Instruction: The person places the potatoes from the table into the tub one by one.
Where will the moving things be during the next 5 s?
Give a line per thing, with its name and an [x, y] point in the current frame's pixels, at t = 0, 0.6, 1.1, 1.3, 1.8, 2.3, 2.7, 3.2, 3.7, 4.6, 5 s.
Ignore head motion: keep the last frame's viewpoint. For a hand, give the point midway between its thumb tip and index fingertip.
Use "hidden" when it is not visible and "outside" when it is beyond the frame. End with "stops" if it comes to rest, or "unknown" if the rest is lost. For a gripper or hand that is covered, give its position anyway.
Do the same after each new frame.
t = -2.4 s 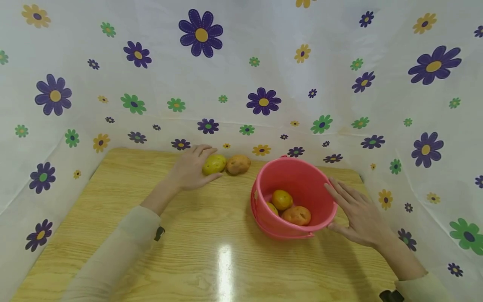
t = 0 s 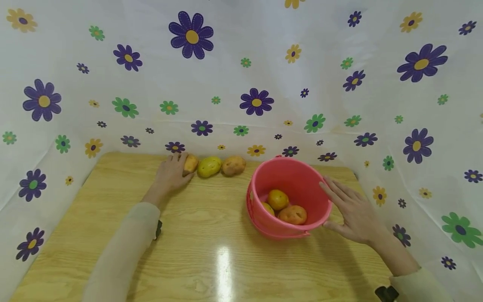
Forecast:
tan potato with a dark patch: [189, 164] [185, 167] [186, 170] [187, 171] [192, 173] [198, 174] [211, 175] [228, 176] [237, 172] [266, 173] [276, 178]
left hand: [194, 163] [190, 166] [191, 169] [192, 169] [197, 173] [204, 172] [216, 174] [233, 176] [244, 171] [270, 172] [280, 177]

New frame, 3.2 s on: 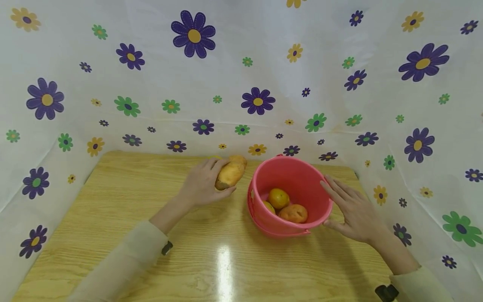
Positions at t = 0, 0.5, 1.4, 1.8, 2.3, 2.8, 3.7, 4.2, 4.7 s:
tan potato with a dark patch: [229, 174] [239, 170] [268, 171] [278, 176] [285, 182] [289, 189] [280, 211] stops
left hand: [234, 174] [245, 169] [272, 171] [281, 176] [288, 182] [291, 188] [290, 187] [285, 181] [270, 176]

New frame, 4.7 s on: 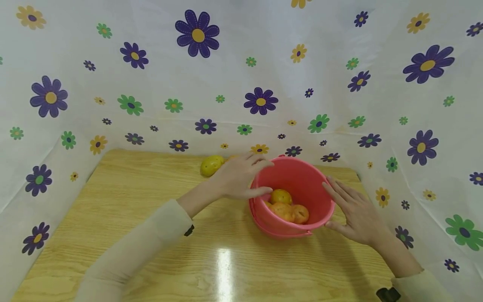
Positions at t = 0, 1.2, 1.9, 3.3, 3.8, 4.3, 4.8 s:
left hand: [273, 177] [232, 161] [223, 161] [218, 165] [215, 165] stops

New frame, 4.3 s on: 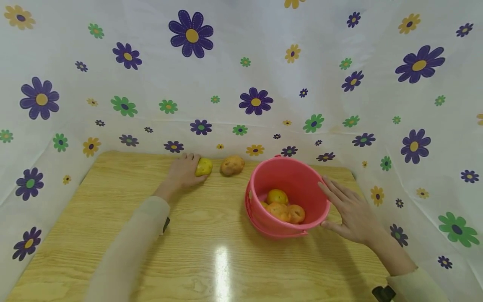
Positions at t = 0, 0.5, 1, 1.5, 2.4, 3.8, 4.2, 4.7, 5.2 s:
yellow-green potato: [203, 166] [204, 167] [211, 164] [221, 163] [244, 162] [279, 180] [280, 184] [268, 192] [268, 192]
left hand: [206, 166] [207, 166] [214, 163] [224, 162] [246, 161] [279, 180] [280, 182] [280, 185] [279, 186]

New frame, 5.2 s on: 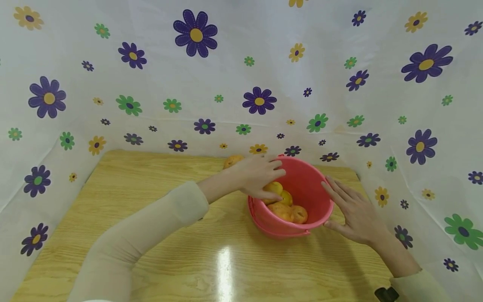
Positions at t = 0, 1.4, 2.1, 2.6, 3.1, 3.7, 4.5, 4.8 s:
light brown potato: [232, 160] [232, 160] [232, 160] [232, 160] [238, 163] [237, 163] [235, 169] [235, 171]
left hand: [282, 186] [251, 160] [244, 160] [240, 162] [241, 163] [237, 165] [235, 170] [234, 171]

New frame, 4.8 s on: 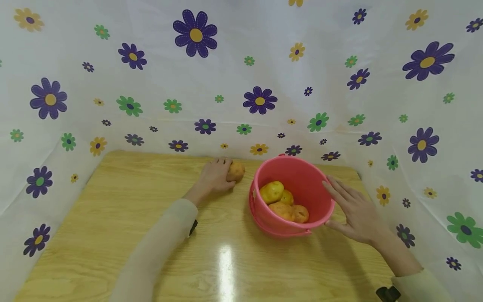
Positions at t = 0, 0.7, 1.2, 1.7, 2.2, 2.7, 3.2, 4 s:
light brown potato: [235, 171] [235, 169] [238, 166] [243, 160] [255, 157] [273, 161] [290, 177] [297, 191]
left hand: [235, 171] [236, 169] [239, 165] [244, 160] [255, 158] [272, 162] [287, 176] [294, 190]

